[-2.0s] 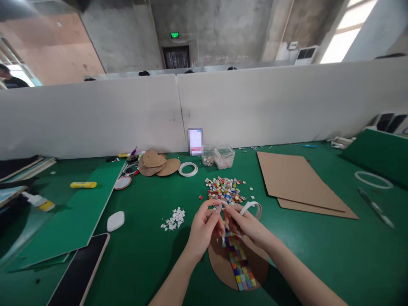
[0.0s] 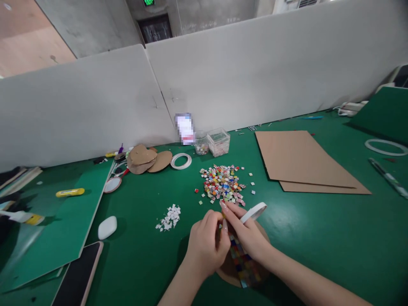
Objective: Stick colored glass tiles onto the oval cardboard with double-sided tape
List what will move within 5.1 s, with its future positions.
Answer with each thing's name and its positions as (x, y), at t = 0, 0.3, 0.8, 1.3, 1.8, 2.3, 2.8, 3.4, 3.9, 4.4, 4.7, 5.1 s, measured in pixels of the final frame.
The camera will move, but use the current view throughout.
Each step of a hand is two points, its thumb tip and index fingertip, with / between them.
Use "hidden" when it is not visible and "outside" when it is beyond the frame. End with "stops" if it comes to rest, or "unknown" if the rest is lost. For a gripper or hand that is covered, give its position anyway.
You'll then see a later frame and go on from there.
white double-sided tape roll: (253, 213) (253, 213) (258, 220) (254, 213) (253, 214) (257, 216) (252, 212) (249, 214) (252, 215) (254, 221) (254, 224) (252, 220)
left hand: (222, 226)/(224, 230) (222, 227)/(224, 230) (219, 219)/(223, 226) (221, 221)/(221, 231) (220, 217)/(220, 230) (220, 217)/(221, 224) (222, 218)/(219, 228) (226, 220)/(218, 230) (225, 219)/(219, 230) (217, 212)/(220, 229) (214, 215)/(219, 228) (214, 212)/(213, 229)
right hand: (222, 207)/(227, 221) (222, 207)/(225, 221) (220, 213)/(220, 222) (223, 208)/(228, 225) (222, 209)/(226, 225) (221, 209)/(225, 223) (223, 208)/(228, 225) (227, 210)/(230, 230) (226, 211)/(228, 230) (220, 212)/(228, 237) (217, 214)/(227, 233) (220, 215)/(229, 239)

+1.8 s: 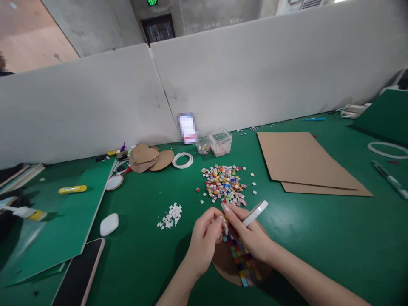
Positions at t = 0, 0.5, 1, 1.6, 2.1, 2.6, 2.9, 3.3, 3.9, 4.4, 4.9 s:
white double-sided tape roll: (255, 213) (259, 216) (254, 211) (251, 213) (254, 214) (257, 220) (256, 223) (254, 219) (257, 222) (259, 225) (257, 223)
small yellow glass tile: hidden (222, 214) hidden hidden hidden hidden hidden (220, 220) stops
right hand: (224, 208)/(228, 224) (223, 208)/(227, 222) (225, 207)/(230, 224) (229, 209)/(232, 229) (228, 209)/(230, 229) (223, 211)/(230, 236) (219, 213)/(229, 232) (223, 214)/(231, 238) (222, 223)/(228, 237) (223, 228)/(230, 240) (222, 225)/(229, 238)

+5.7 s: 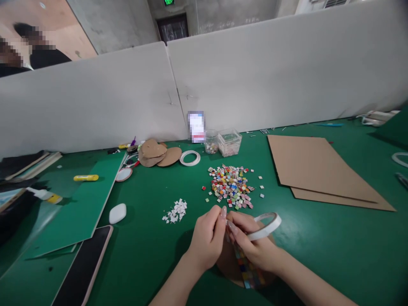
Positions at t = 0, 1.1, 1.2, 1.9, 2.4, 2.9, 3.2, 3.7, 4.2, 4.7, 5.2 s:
white double-sided tape roll: (264, 225) (266, 226) (266, 226) (266, 227) (267, 227) (266, 227) (263, 225) (263, 219) (264, 227) (271, 231) (271, 231)
left hand: (224, 214)/(220, 229) (224, 216)/(221, 230) (224, 216)/(221, 230) (224, 214)/(221, 230) (224, 214)/(220, 230) (225, 214)/(220, 230) (224, 215)/(220, 229) (223, 211)/(220, 227) (221, 213)/(225, 225) (225, 211)/(223, 228) (230, 215)/(233, 222)
right hand: (227, 225)/(234, 238) (230, 227)/(233, 237) (231, 226)/(233, 237) (232, 228)/(238, 240) (231, 228)/(235, 241) (229, 227)/(235, 241) (229, 227)/(231, 236) (234, 217)/(236, 238) (228, 216)/(232, 233) (231, 215)/(232, 227) (232, 210)/(237, 225)

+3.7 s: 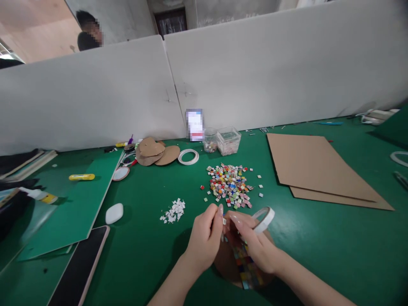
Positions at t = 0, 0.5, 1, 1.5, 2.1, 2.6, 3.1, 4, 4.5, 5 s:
white double-sided tape roll: (262, 220) (263, 228) (270, 231) (269, 231) (268, 229) (267, 220) (268, 217) (266, 214) (265, 213) (262, 216)
small yellow glass tile: (224, 221) hidden hidden hidden hidden (229, 210) (232, 208) (231, 208) (230, 205) (227, 204)
left hand: (221, 211)/(218, 228) (220, 213)/(223, 226) (223, 211)/(221, 228) (228, 216)/(232, 223) (226, 216)/(226, 226) (224, 216)/(224, 225) (216, 210)/(219, 218) (197, 206)/(198, 211) (181, 210)/(184, 210) (197, 207)/(201, 208)
right hand: (232, 218)/(234, 239) (226, 216)/(231, 234) (229, 215)/(231, 227) (231, 211)/(235, 225) (228, 212)/(233, 225) (230, 204)/(235, 223) (233, 201)/(237, 223) (231, 201)/(236, 221) (231, 200)/(235, 220) (227, 203)/(235, 223)

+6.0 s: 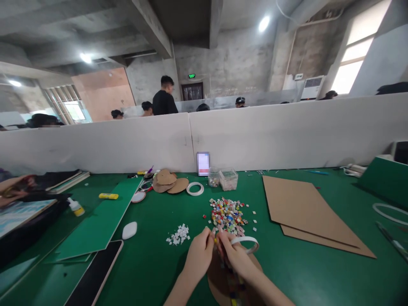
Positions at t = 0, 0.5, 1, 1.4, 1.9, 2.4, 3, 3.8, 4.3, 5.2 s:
white double-sided tape roll: (245, 245) (253, 247) (264, 292) (264, 292) (265, 292) (269, 302) (265, 281) (263, 275) (265, 277) (268, 278)
small yellow glass tile: (216, 241) hidden hidden hidden hidden hidden hidden hidden hidden (224, 262)
left hand: (212, 232)/(212, 244) (216, 235)/(219, 245) (217, 245)/(217, 260) (219, 248)/(220, 256) (223, 250)/(219, 259) (223, 255)/(221, 263) (218, 250)/(216, 258) (222, 252)/(219, 259) (223, 247)/(219, 256) (212, 255)/(213, 265)
right hand: (221, 231)/(219, 244) (230, 231)/(228, 252) (238, 261)/(234, 265) (240, 262)/(234, 263) (239, 262)/(236, 265) (240, 265)/(237, 269) (235, 266)/(239, 274) (235, 263)/(239, 275) stops

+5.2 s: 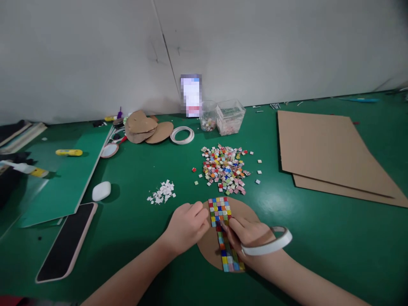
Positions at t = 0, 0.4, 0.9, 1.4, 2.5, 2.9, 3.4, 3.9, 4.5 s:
white double-sided tape roll: (266, 241) (264, 244) (274, 233) (270, 219) (281, 202) (280, 202) (271, 204) (279, 200) (174, 170)
left hand: (200, 215)/(200, 224) (203, 213)/(204, 220) (201, 211)/(203, 219) (204, 211)/(206, 216) (208, 209)/(203, 214) (207, 211)/(205, 215) (207, 210)/(205, 216) (208, 210)/(204, 216) (206, 213)/(207, 209)
right hand: (227, 223)/(231, 231) (220, 228)/(231, 232) (231, 218)/(235, 227) (234, 209)/(234, 220) (241, 223)/(267, 224) (243, 207)/(262, 217) (252, 208)/(255, 212) (254, 204)/(257, 215) (159, 184)/(168, 184)

